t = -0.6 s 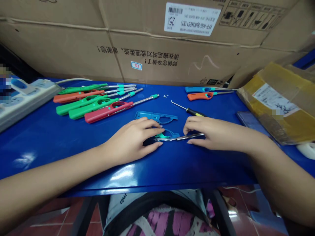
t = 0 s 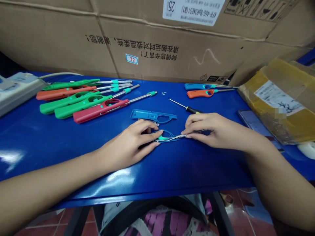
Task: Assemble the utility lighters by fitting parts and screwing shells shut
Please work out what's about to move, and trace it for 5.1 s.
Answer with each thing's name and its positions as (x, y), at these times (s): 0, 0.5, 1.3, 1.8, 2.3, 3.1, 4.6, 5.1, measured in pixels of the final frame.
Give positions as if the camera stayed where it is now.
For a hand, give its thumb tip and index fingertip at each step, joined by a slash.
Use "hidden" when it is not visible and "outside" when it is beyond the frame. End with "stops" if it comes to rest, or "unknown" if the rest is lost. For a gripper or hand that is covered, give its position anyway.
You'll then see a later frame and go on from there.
left hand: (157, 143)/(167, 134) (158, 143)/(167, 135) (160, 142)/(163, 137) (161, 143)/(162, 140) (159, 141)/(161, 143) (160, 145)/(165, 144) (157, 141)/(162, 135) (155, 144)/(174, 138)
right hand: (188, 136)/(181, 139) (189, 136)/(184, 143) (174, 140)/(173, 141) (173, 140)/(175, 140) (173, 139)/(177, 141) (175, 138)/(174, 141) (180, 132)/(178, 133) (180, 139)/(185, 139)

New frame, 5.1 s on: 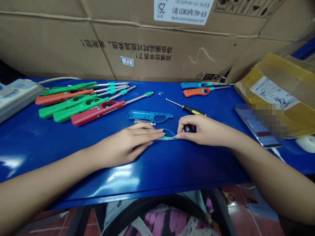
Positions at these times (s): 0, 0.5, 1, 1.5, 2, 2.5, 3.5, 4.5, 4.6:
blue lighter body with green trigger and metal nozzle: (166, 136) (167, 137) (165, 136) (157, 137) (156, 138) (158, 135) (160, 135) stops
clear lighter fuel tank: (144, 123) (144, 123) (144, 123) (143, 122) (143, 126) (148, 125) (153, 132) (154, 135) (154, 135)
left hand: (150, 143)/(169, 137) (149, 144)/(170, 139) (156, 142)/(167, 132) (144, 124)/(147, 119) (145, 128)/(145, 125) (147, 127)/(154, 123) (150, 136)/(161, 133) stops
right hand: (175, 137)/(181, 137) (178, 136)/(180, 138) (176, 131)/(175, 128) (166, 142)/(161, 138) (162, 142)/(161, 140) (165, 139)/(166, 138) (166, 136)/(165, 138) stops

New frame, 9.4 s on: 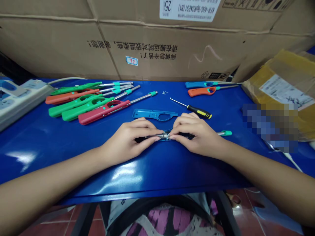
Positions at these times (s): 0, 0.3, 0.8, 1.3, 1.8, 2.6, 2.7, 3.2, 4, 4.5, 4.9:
blue lighter body with green trigger and metal nozzle: (166, 138) (166, 138) (169, 136) (168, 135) (168, 135) (169, 135) (168, 136) (172, 134) stops
clear lighter fuel tank: (160, 136) (160, 137) (155, 136) (157, 137) (157, 137) (154, 138) (154, 137) stops
left hand: (159, 139)/(168, 134) (159, 140)/(167, 135) (158, 138)/(166, 134) (158, 139)/(169, 135) (157, 138)/(163, 136) (156, 140)/(162, 138) (154, 140)/(161, 135) (158, 150)/(171, 138) (152, 134)/(164, 129) (152, 131)/(160, 124) (148, 131)/(162, 131)
right hand: (170, 137)/(170, 139) (169, 136)/(169, 139) (171, 140)/(168, 135) (167, 138)/(164, 134) (170, 138)/(167, 130) (167, 139)/(166, 132) (172, 133)/(171, 129) (187, 137)/(191, 135) (184, 135)/(186, 134) stops

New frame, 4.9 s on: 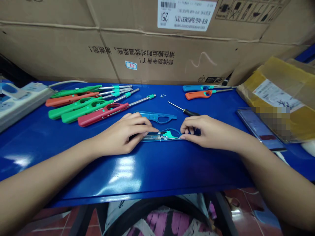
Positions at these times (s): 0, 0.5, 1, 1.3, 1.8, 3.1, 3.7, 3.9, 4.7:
blue lighter body with green trigger and metal nozzle: (167, 136) (167, 135) (165, 134) (165, 134) (165, 134) (165, 136) (165, 137) (165, 136) (164, 141)
blue lighter shell cover: (156, 117) (156, 117) (156, 117) (155, 117) (160, 121) (161, 132) (160, 133) (161, 133) (159, 139)
left hand: (146, 133)/(160, 133) (143, 132)/(159, 131) (139, 115)/(144, 106) (144, 120)/(146, 111) (142, 121)/(147, 119) (149, 139)/(155, 130) (150, 140)/(155, 132) (150, 140)/(154, 134) (155, 146)/(164, 140)
right hand: (182, 138)/(184, 137) (181, 136)/(183, 136) (179, 125)/(176, 121) (177, 121)/(172, 114) (180, 122)/(180, 121) (184, 138)/(186, 136) (182, 136)/(183, 135) (181, 135)/(186, 139) (166, 142)/(164, 139)

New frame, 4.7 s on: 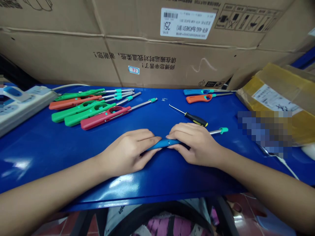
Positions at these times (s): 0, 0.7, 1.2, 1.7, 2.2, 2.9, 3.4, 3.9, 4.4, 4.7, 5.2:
blue lighter body with green trigger and metal nozzle: (166, 144) (167, 137) (169, 140) (167, 130) (163, 134) (164, 141) (167, 135) (167, 137) (169, 135) (169, 136) (169, 138)
blue lighter shell cover: (163, 142) (163, 135) (165, 139) (163, 128) (159, 132) (160, 140) (163, 133) (163, 139) (165, 138) (165, 138) (165, 141)
black and yellow screwdriver: (189, 116) (189, 116) (189, 116) (189, 116) (189, 116) (189, 116) (189, 116) (189, 116) (189, 116) (190, 116) (183, 106)
left hand: (159, 149)/(167, 143) (159, 133)/(156, 141) (158, 147)/(166, 135) (151, 136)/(157, 126) (154, 140)/(159, 131) (158, 143)/(155, 145) (155, 138)/(157, 128) (157, 144)/(161, 137) (156, 141)/(160, 131) (156, 141)/(160, 130) (156, 142)/(160, 133)
right hand: (169, 146)/(167, 143) (170, 144)/(163, 128) (174, 146)/(167, 138) (184, 133)/(176, 123) (181, 134)/(177, 130) (172, 143)/(166, 137) (177, 130)/(176, 134) (172, 140)/(170, 138) (180, 125)/(178, 114) (192, 121)/(196, 118) (188, 111)/(187, 112)

